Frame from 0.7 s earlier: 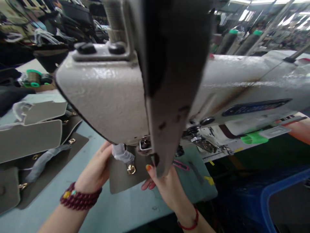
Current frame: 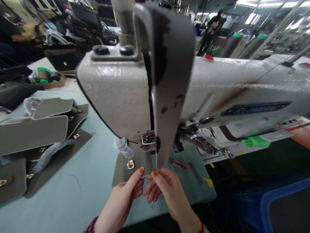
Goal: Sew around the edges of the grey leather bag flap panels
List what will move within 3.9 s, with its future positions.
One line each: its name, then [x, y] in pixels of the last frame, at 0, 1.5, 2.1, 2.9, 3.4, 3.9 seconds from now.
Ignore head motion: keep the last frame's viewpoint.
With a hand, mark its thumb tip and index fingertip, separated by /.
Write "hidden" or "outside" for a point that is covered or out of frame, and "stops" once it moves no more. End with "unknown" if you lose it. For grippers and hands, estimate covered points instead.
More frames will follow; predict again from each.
grey leather flap panel with wrapped handle: [131, 159] [127, 152] [123, 150] [119, 151] [120, 154] [104, 155]
left hand: [144, 168]/[142, 186] [142, 155]/[145, 169] [140, 148]/[132, 163] [149, 165]/[142, 153] [110, 178]/[111, 161] [135, 162]/[140, 147]
right hand: [152, 168]/[147, 180] [146, 152]/[144, 165] [148, 152]/[144, 160] [150, 161]/[149, 170] [145, 153]/[147, 168] [144, 153]/[140, 166]

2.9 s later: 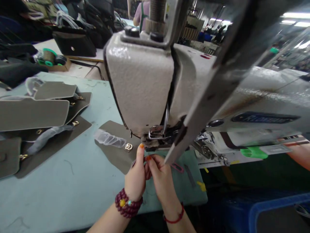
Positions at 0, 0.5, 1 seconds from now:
grey leather flap panel with wrapped handle: [118, 144] [119, 146] [103, 145]
left hand: [146, 162]/[140, 148] [106, 169]/[108, 152] [133, 156]/[140, 142]
right hand: [148, 157]/[146, 166] [144, 149]/[144, 164] [143, 149]/[138, 160]

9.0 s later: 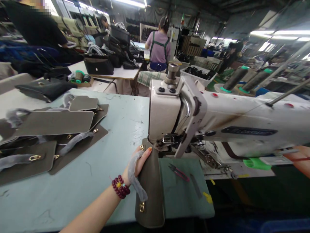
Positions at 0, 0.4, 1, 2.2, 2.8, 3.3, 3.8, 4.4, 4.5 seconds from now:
grey leather flap panel with wrapped handle: [150, 183] [126, 186] [121, 166] [139, 131] stops
grey leather flap panel with wrapped handle: [77, 145] [77, 145] [77, 145] [136, 224] [141, 224] [130, 191] [132, 189] [132, 195] [133, 201]
left hand: [152, 147]/[155, 147] [137, 152]/[138, 150] [98, 150]/[92, 138] [96, 210]/[126, 212] [105, 224]/[121, 218] outside/[140, 219] [124, 232]/[133, 216] outside/[122, 218] outside/[130, 218]

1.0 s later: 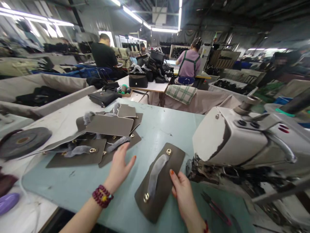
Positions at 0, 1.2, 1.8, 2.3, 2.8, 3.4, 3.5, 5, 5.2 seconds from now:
grey leather flap panel with wrapped handle: [160, 181] [177, 148] stops
grey leather flap panel with wrapped handle: [119, 146] outside outside [159, 211] [159, 208] [160, 215] [164, 225] outside outside
left hand: [136, 156]/[132, 144] [134, 221]/outside outside outside outside outside outside outside outside
right hand: [170, 168]/[168, 174] [220, 227]/[214, 228] outside/[222, 225] outside/[172, 231] outside/[178, 231] outside outside outside outside

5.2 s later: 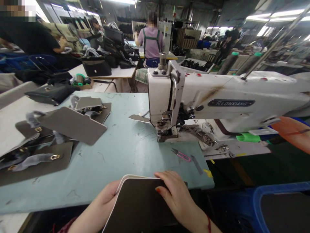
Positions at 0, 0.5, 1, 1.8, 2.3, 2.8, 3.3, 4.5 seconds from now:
grey leather flap panel with wrapped handle: [140, 206] [142, 202] [148, 208] [150, 213] [148, 212] [149, 208] [148, 205] [115, 166]
left hand: [135, 188]/[142, 191] [126, 182]/[132, 181] [131, 184]/[131, 188] [142, 190]/[142, 196] [143, 191]/[143, 198] [145, 186]/[147, 197] [148, 188]/[147, 201] [116, 201]/[120, 185]
right hand: [158, 188]/[154, 178] [161, 183]/[155, 179] [162, 189]/[157, 187] [154, 190]/[148, 185] [151, 183]/[144, 183] [153, 184]/[148, 188] [151, 181]/[151, 194] [162, 172]/[153, 172]

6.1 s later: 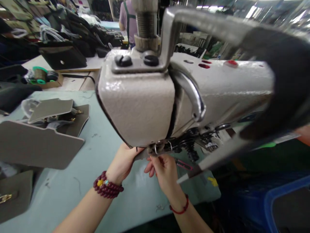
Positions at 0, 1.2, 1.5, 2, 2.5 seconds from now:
grey leather flap panel with wrapped handle: [143, 155] [138, 150] [138, 150] [134, 146] [120, 138]
left hand: [147, 144]/[148, 137] [147, 151]/[148, 154] [147, 150]/[145, 156] [148, 150]/[143, 156] [146, 150]/[147, 165]

